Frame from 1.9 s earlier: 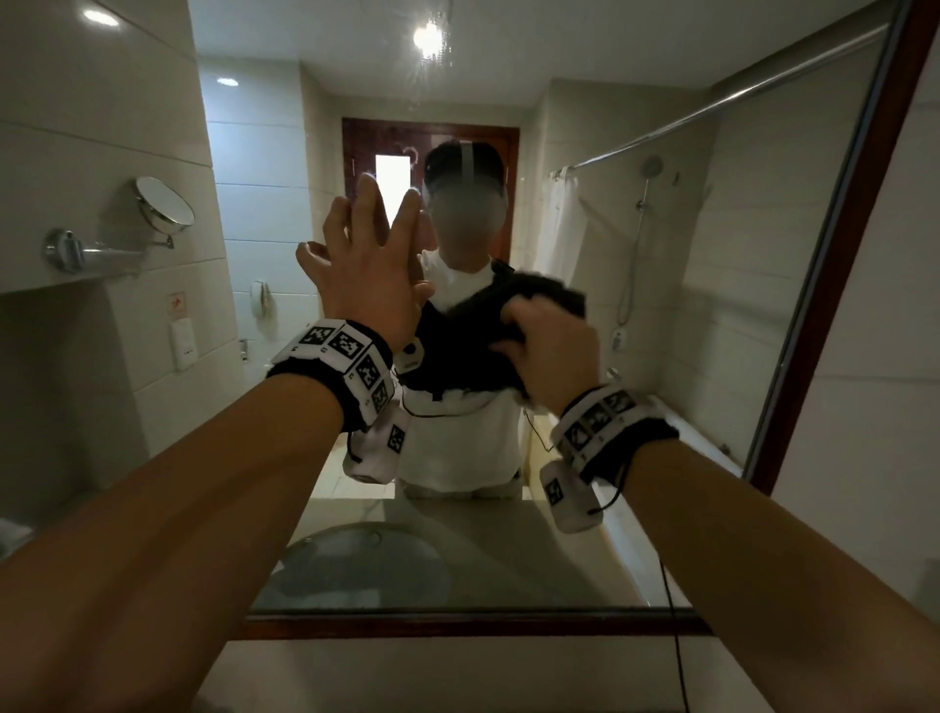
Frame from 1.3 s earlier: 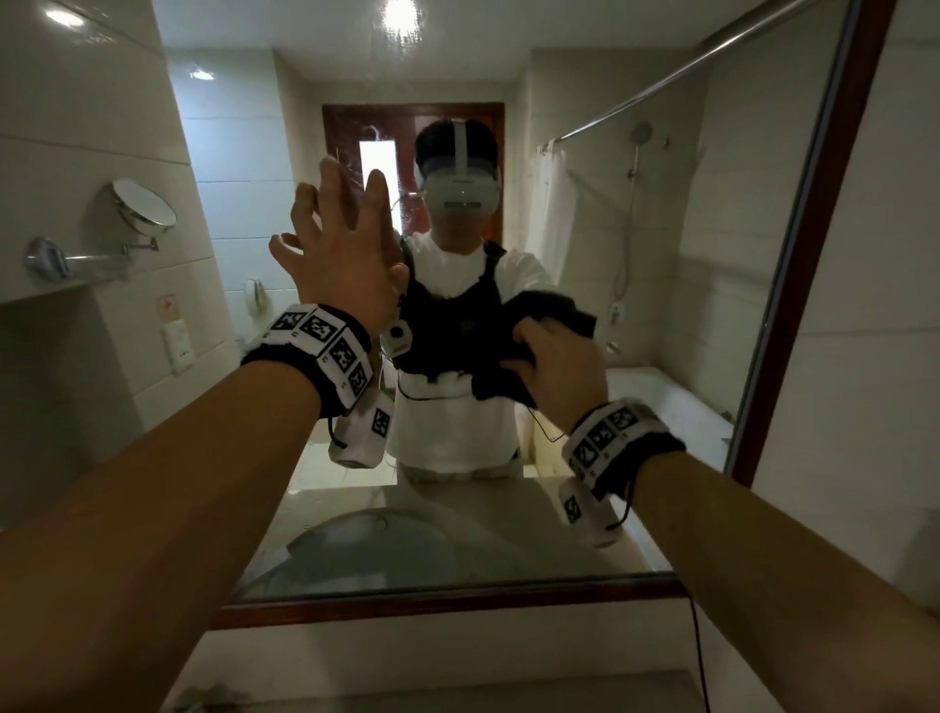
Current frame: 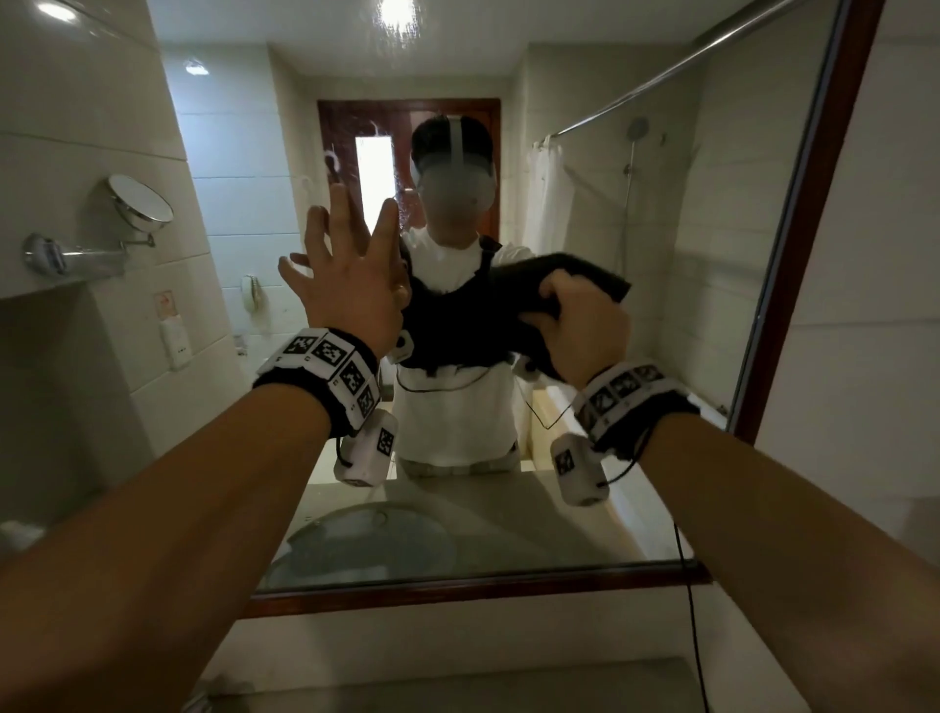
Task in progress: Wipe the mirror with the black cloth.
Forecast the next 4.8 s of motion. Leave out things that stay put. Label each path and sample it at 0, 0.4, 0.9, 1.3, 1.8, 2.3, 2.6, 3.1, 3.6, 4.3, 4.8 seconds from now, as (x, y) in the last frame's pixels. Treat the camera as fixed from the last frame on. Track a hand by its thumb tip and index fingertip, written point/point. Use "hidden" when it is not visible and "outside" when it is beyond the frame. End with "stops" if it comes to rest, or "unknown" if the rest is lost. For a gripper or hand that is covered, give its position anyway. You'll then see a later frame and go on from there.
black cloth: (549, 306) (527, 356) (552, 389) (667, 390) (604, 401) (662, 399) (694, 339) (686, 351) (667, 382) (671, 359) (578, 395)
left hand: (391, 298)/(385, 205) (389, 300)/(383, 205) (428, 340)/(426, 259) (481, 375)/(456, 301) (470, 384)/(453, 301) (466, 386)/(452, 301) (469, 384)/(452, 302) (470, 384)/(451, 303) (469, 389)/(452, 303) (469, 387)/(452, 304) (476, 378)/(456, 303)
right hand: (527, 309)/(542, 302) (501, 373)/(517, 363) (536, 415)/(548, 401) (650, 396)/(665, 391) (585, 417)/(591, 408) (649, 414)/(657, 403) (678, 345)/(689, 335) (665, 361)/(679, 352) (655, 395)/(660, 384) (648, 375)/(660, 365) (556, 414)/(563, 405)

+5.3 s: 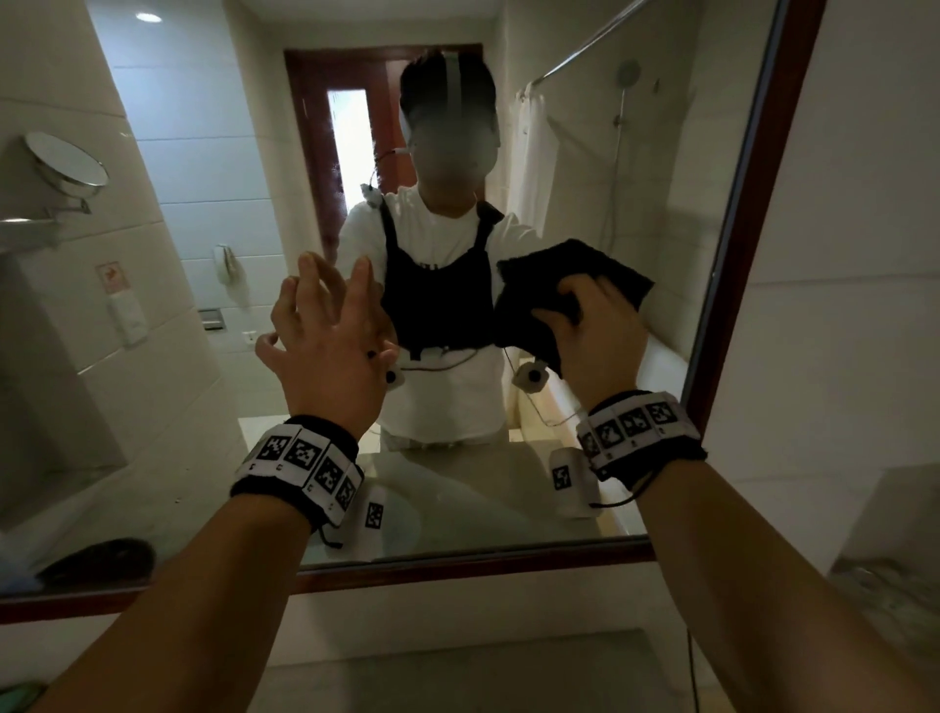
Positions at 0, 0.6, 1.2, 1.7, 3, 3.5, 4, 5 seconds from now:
black cloth: (567, 297) (631, 236) (429, 117) (410, 289) (539, 431) (434, 446) (546, 440) (594, 446)
left hand: (391, 353)/(357, 264) (342, 331)/(345, 255) (304, 328)/(293, 241) (290, 370)/(271, 292) (331, 435)/(282, 378) (334, 437)/(281, 377) (335, 436)/(283, 377) (394, 454)/(345, 395)
right hand: (543, 308)/(559, 299) (605, 241)/(650, 212) (384, 138)/(407, 73) (379, 308)/(395, 281) (530, 448)/(540, 440) (422, 474)/(424, 471) (534, 458)/(543, 447) (577, 467)/(586, 456)

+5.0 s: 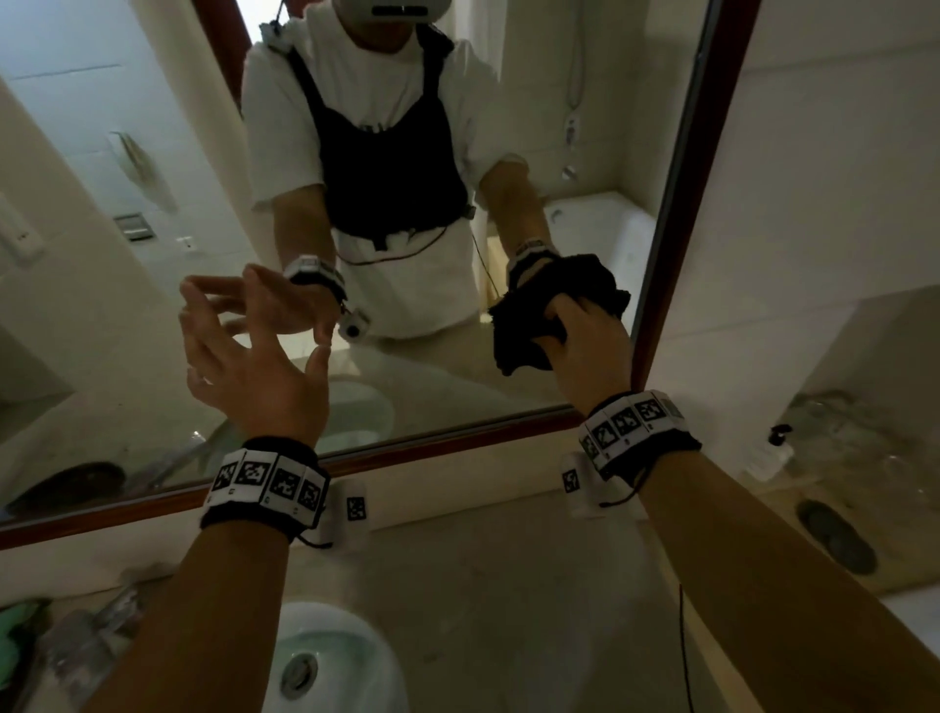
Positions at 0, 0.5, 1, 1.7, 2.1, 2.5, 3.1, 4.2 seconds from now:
black cloth: (555, 309) (532, 318) (568, 308) (583, 362) (459, 354) (413, 371) (395, 407) (576, 385)
left hand: (327, 341)/(246, 276) (326, 343)/(245, 274) (327, 343)/(246, 277) (326, 346)/(248, 277) (295, 378)/(233, 322) (295, 401)/(225, 348) (296, 400)/(224, 349) (302, 386)/(222, 352)
right hand: (538, 333)/(548, 320) (516, 342)/(521, 325) (554, 332)/(562, 319) (574, 379)/(580, 366) (444, 379)/(453, 364) (403, 402)/(404, 392) (383, 434)/(384, 425) (570, 408)/(576, 394)

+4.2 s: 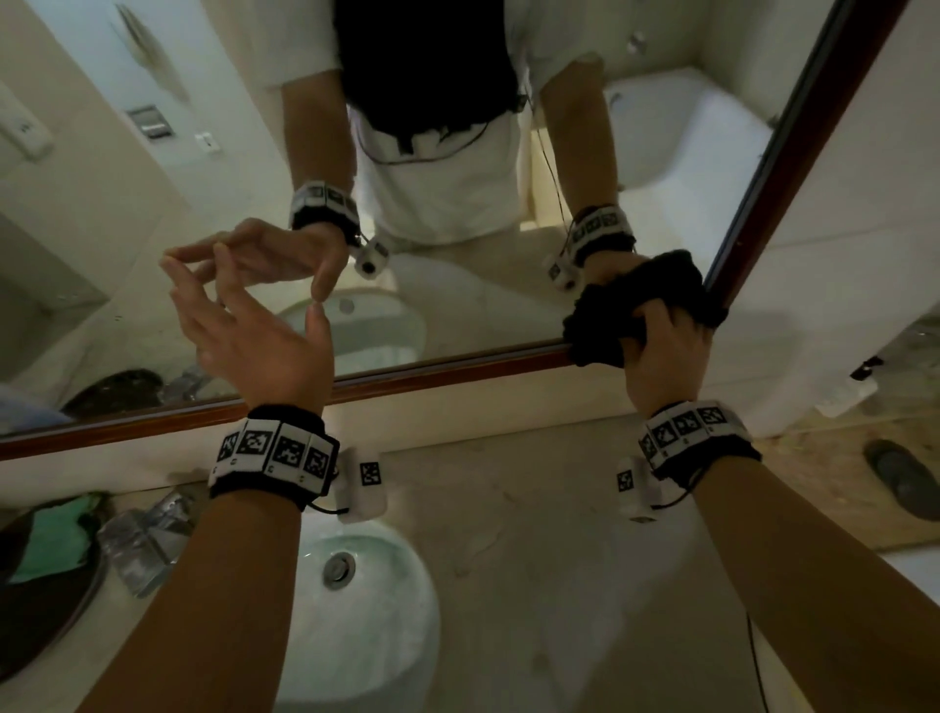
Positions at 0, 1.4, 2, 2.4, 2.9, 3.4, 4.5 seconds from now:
black cloth: (640, 306) (187, 17) (261, 187) outside outside hidden hidden
left hand: (315, 301)/(218, 257) outside outside outside outside outside outside
right hand: (629, 333)/(638, 317) (145, 79)/(165, 11) (254, 233)/(256, 209) outside outside unknown

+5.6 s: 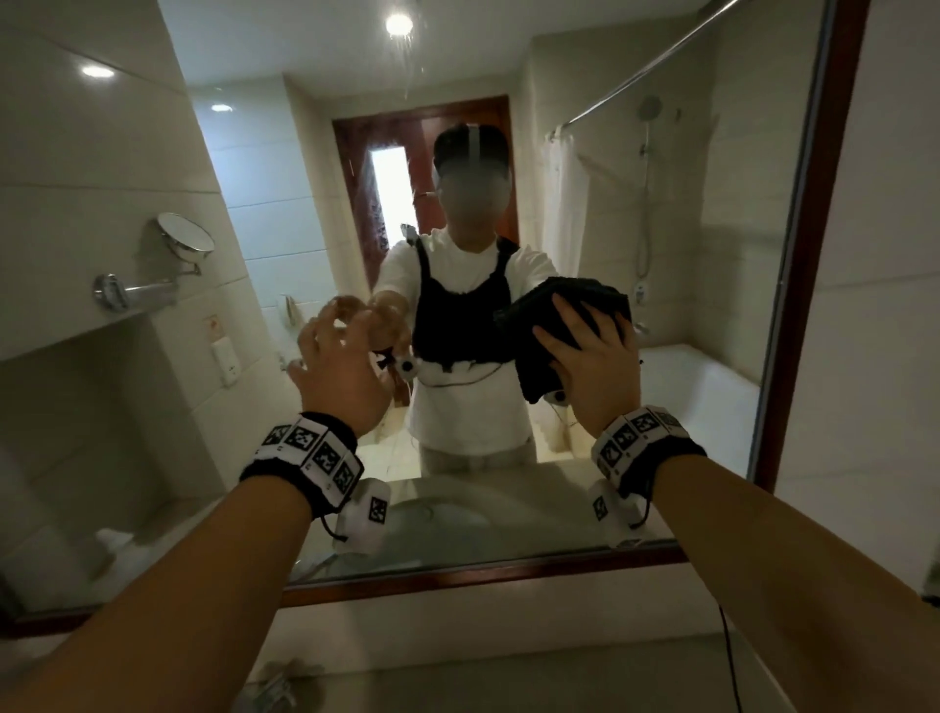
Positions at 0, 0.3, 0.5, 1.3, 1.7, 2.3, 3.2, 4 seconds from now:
black cloth: (564, 332) (552, 334) (518, 394) (489, 473) (482, 484) (467, 475) (493, 510) (485, 430)
left hand: (389, 374)/(369, 318) (457, 405)/(447, 369) (505, 408)/(501, 368) (493, 439)/(489, 436) (466, 434)/(479, 435) (395, 479)/(392, 496) (475, 431)/(487, 435) (432, 393)/(406, 366)
right hand: (552, 360)/(541, 328) (546, 343)/(533, 334) (528, 358)/(516, 353) (478, 424)/(484, 429) (471, 432)/(463, 441) (500, 380)/(501, 402) (535, 446)/(534, 456) (516, 390)/(515, 345)

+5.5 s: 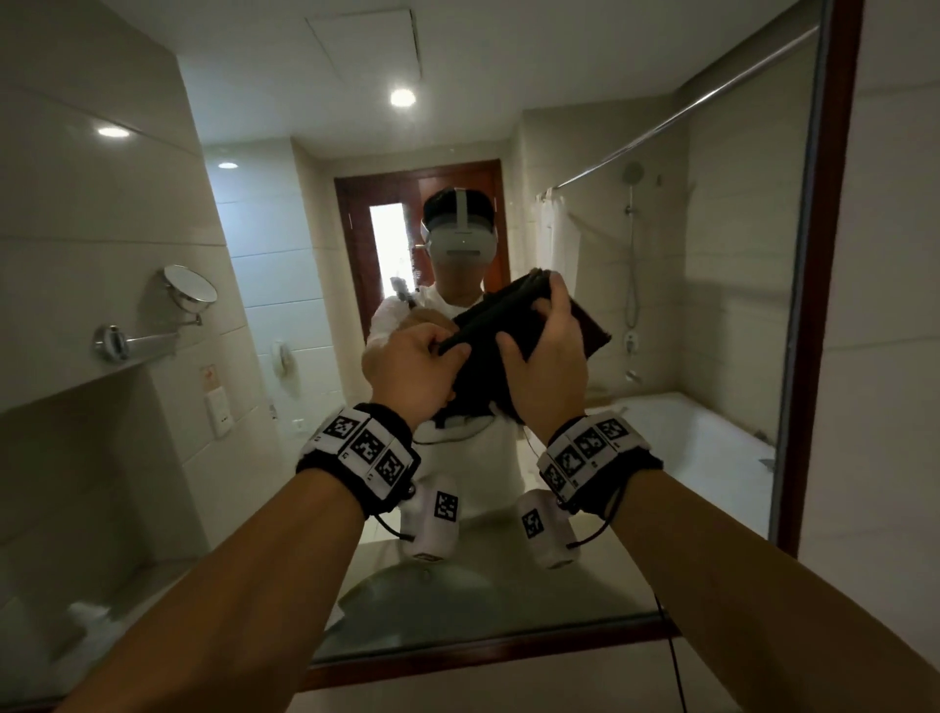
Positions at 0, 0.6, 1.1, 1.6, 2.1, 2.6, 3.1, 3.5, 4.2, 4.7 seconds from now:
black cloth: (517, 344) (450, 299) (339, 283) (309, 299) (406, 289) (406, 295) (407, 288) (390, 259) (193, 294) (294, 196)
left hand: (465, 342)/(463, 342) (220, 355)/(193, 315) (172, 357)/(121, 290) (173, 361)/(122, 293) (172, 361)/(118, 290) (168, 362)/(124, 291) (156, 355)/(126, 294) (81, 343)/(28, 273) (77, 348)/(23, 275) (79, 353)/(25, 275)
right hand: (504, 335)/(554, 276) (421, 313)/(436, 254) (295, 300)/(308, 243) (271, 326)/(264, 270) (374, 309)/(376, 260) (381, 315)/(382, 264) (381, 324)/(380, 258) (341, 264)/(363, 204) (169, 351)/(138, 301) (242, 203)/(251, 142)

